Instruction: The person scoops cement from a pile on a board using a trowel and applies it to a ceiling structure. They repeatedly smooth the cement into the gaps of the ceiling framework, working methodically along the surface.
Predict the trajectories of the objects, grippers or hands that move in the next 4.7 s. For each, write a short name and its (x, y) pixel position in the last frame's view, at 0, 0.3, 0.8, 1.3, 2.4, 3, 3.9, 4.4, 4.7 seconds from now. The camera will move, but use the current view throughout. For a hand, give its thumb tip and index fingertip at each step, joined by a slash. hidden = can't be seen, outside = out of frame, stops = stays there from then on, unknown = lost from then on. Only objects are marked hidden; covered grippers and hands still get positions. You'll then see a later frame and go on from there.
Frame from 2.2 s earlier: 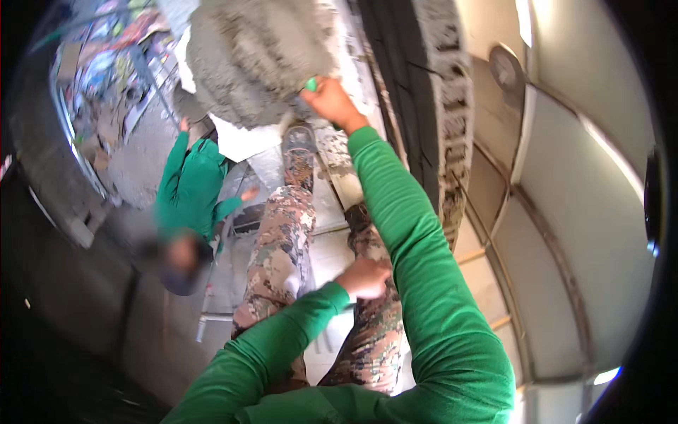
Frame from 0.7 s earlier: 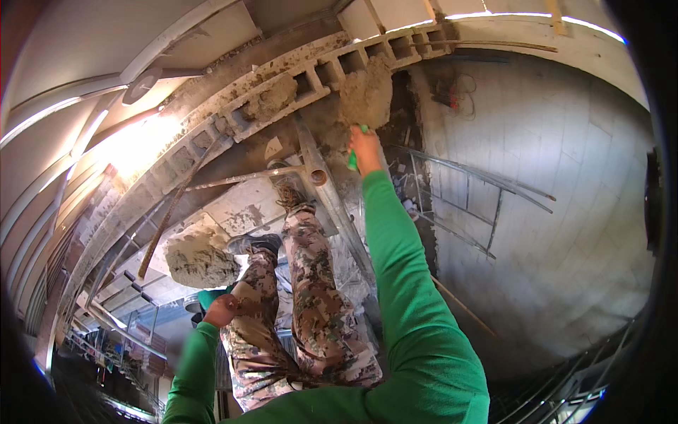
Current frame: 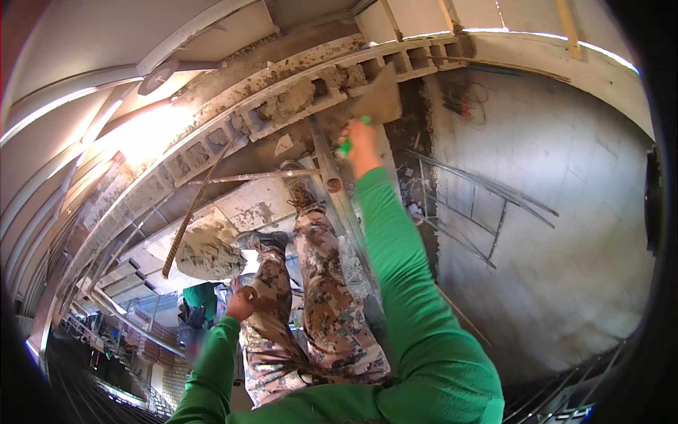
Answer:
trowel with green handle: (373, 109) (401, 87) (360, 95) (343, 99) (310, 117) (288, 113) (241, 220) (252, 268) (258, 261)
left hand: (255, 299)/(253, 295) (252, 301)/(248, 291) (255, 302)/(250, 291) (257, 301)/(251, 290) (257, 304)/(252, 295) (254, 306)/(250, 295) (285, 283)/(279, 275) (264, 256)/(263, 245) (251, 271)/(250, 259)
right hand: (351, 119)/(348, 122) (382, 109)/(388, 111) (356, 125)/(366, 122) (343, 131)/(351, 125) (288, 141)/(293, 147) (288, 140)/(296, 135) (259, 233)/(265, 232) (260, 267)/(263, 259) (264, 261)/(266, 252)

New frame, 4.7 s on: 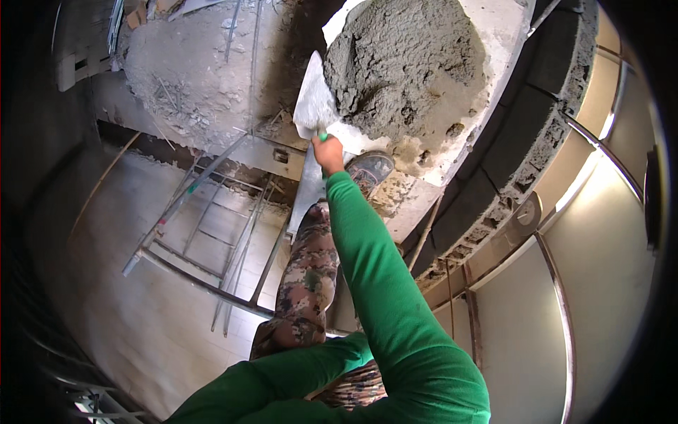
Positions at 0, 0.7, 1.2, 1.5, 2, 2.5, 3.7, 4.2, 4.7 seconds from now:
trowel with green handle: (316, 106) (429, 129) (479, 4) (449, 54) (502, 49) (502, 109) (430, 130) (445, 281) (382, 376)
left hand: (399, 341)/(404, 330) (418, 345)/(419, 339) (442, 351)/(442, 340) (446, 344)/(443, 334) (430, 343)/(427, 334) (419, 340)/(417, 328) (365, 332)/(363, 326) (321, 293)/(319, 283) (341, 297)/(345, 279)
right hand: (315, 132)/(324, 138) (425, 167)/(419, 175) (486, 31)/(490, 30) (484, 77)/(483, 72) (501, 86)/(505, 90) (482, 142)/(486, 144) (427, 161)/(425, 161) (419, 309)/(416, 304) (359, 392)/(356, 392)

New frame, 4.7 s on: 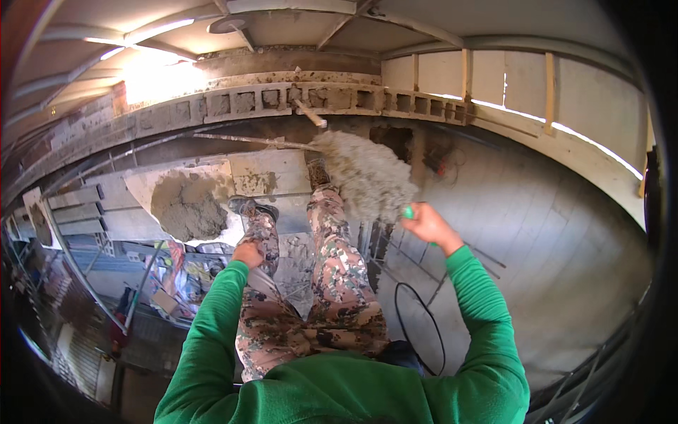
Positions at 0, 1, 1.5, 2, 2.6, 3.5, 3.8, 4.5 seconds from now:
trowel with green handle: (376, 189) (366, 97) (403, 110) (385, 114) (372, 112) (363, 104) (319, 102) (295, 123)
left hand: (261, 252)/(258, 246) (256, 245)/(252, 239) (266, 252)/(263, 248) (264, 255)/(261, 248) (265, 265)/(262, 257) stops
right hand: (403, 222)/(410, 222) (390, 110)/(392, 103) (400, 134)/(405, 134) (367, 124)/(366, 130) (347, 110)/(346, 113) (339, 116)/(343, 120) (316, 128)/(323, 127) (271, 144)/(275, 147)

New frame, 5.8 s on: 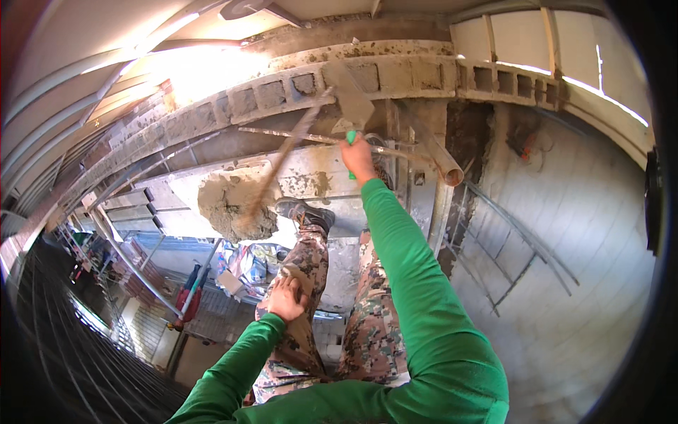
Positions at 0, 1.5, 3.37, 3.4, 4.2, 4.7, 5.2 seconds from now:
trowel with green handle: (352, 104) (222, 165) (240, 204) (240, 206) (291, 245) (511, 177) (506, 110)
left hand: (304, 296)/(298, 285) (314, 240)/(317, 234) (307, 244)/(314, 244) (310, 245)/(318, 245) (328, 265)/(328, 261) (287, 279)/(285, 276) (284, 290)/(280, 274)
right hand: (345, 137)/(352, 137) (243, 171)/(247, 164) (244, 199)/(250, 192) (244, 202)/(250, 195) (331, 287)/(340, 277) (492, 220)/(495, 226) (490, 110)/(488, 116)

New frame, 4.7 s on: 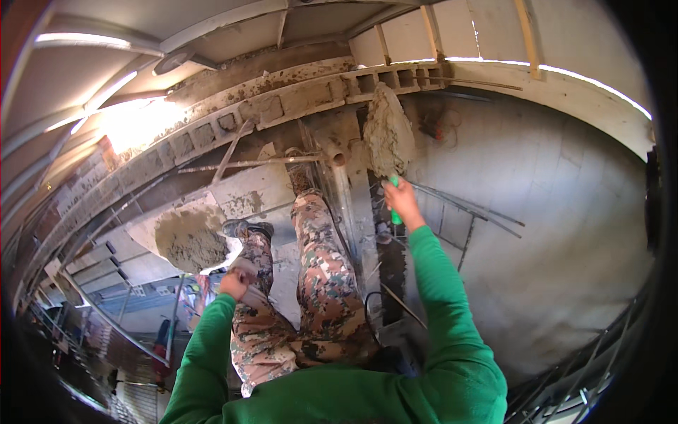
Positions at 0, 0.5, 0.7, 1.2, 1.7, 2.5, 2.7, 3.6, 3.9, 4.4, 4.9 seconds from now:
trowel with green handle: (390, 148) (388, 103) (368, 111) (274, 210) (219, 273) (190, 250) (196, 252) (214, 252) (249, 257) (197, 240) (244, 246)
left hand: (246, 278)/(243, 276) (245, 285)/(239, 273) (253, 285)/(247, 275) (266, 290)/(258, 285) (231, 267)/(232, 265) (199, 262)/(197, 260) (210, 263)/(211, 264) (233, 255)/(231, 257) (261, 248)/(261, 249) (210, 233)/(212, 238) (249, 232)/(253, 233)
right hand: (384, 184)/(388, 187) (375, 106)/(373, 111) (364, 111)/(364, 113) (292, 229)/(291, 232) (250, 275)/(248, 266) (263, 231)/(266, 228) (260, 237)/(264, 235) (274, 235)/(279, 233) (285, 227)/(289, 226) (270, 228)/(273, 226) (246, 235)/(249, 233)

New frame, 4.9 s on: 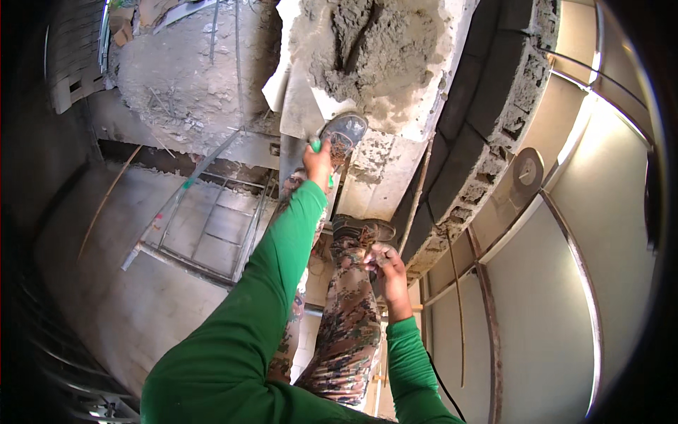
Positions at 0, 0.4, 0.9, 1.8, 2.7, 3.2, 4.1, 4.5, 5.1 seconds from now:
trowel with green handle: (303, 111) (347, 68) (372, 65) (435, 65) (392, 132) (426, 64) (386, 47) (411, 74) (395, 352)
left hand: (329, 143)/(323, 146) (378, 97)/(373, 102) (384, 123)/(372, 117) (423, 272)/(420, 258) (400, 307)/(403, 301) (381, 309)/(384, 305) (381, 307)/(380, 305) (354, 296)/(350, 292) (309, 241)/(310, 227)
right hand: (382, 255)/(376, 247) (378, 259)/(373, 251) (404, 198)/(396, 190) (422, 95)/(431, 99) (380, 156)/(383, 161) (402, 92)/(411, 97) (402, 70)/(405, 80) (410, 116)/(410, 123) (367, 378)/(366, 373)

